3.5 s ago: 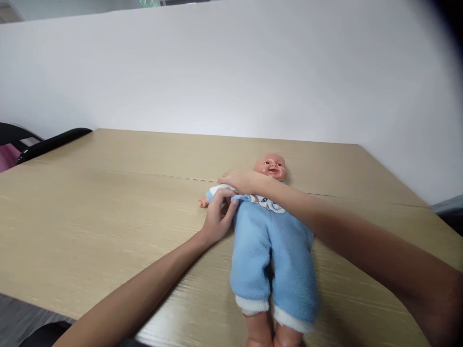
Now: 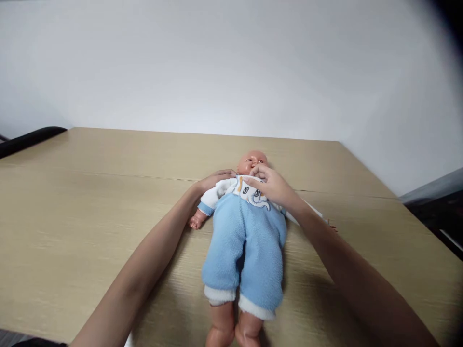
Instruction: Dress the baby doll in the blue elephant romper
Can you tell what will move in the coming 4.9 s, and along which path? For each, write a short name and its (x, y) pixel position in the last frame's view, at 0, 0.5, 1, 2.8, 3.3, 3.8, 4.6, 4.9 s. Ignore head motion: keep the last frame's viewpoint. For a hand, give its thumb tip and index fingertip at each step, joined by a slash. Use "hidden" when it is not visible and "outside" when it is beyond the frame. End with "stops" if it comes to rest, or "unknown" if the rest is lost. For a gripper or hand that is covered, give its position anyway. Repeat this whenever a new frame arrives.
left hand: (236, 164)/(235, 168) (234, 175)/(234, 176) (280, 197)/(278, 190) (271, 186)/(271, 181) (264, 183)/(266, 179) (262, 183)/(264, 178) (265, 184)/(266, 184) (262, 182)/(267, 182)
right hand: (244, 178)/(252, 180) (305, 212)/(307, 208) (317, 220)/(328, 202) unknown

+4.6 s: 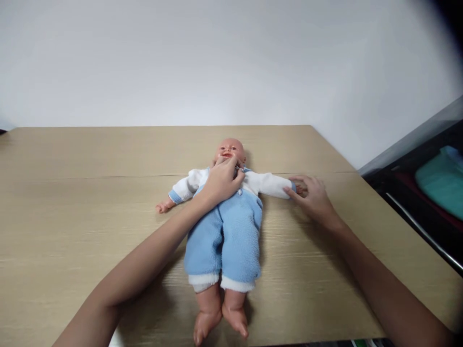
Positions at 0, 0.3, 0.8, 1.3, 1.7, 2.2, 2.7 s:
left hand: (240, 171)/(242, 171) (238, 169)/(242, 169) (241, 168)/(246, 165) (263, 195)/(255, 193) (255, 186)/(257, 184) (269, 187)/(271, 175) (265, 194)/(267, 179)
right hand: (284, 188)/(289, 181) (268, 200)/(266, 193) (261, 203)/(264, 209) (261, 197)/(262, 204) (261, 197)/(260, 199) (282, 197)/(282, 181) (279, 204)/(291, 178)

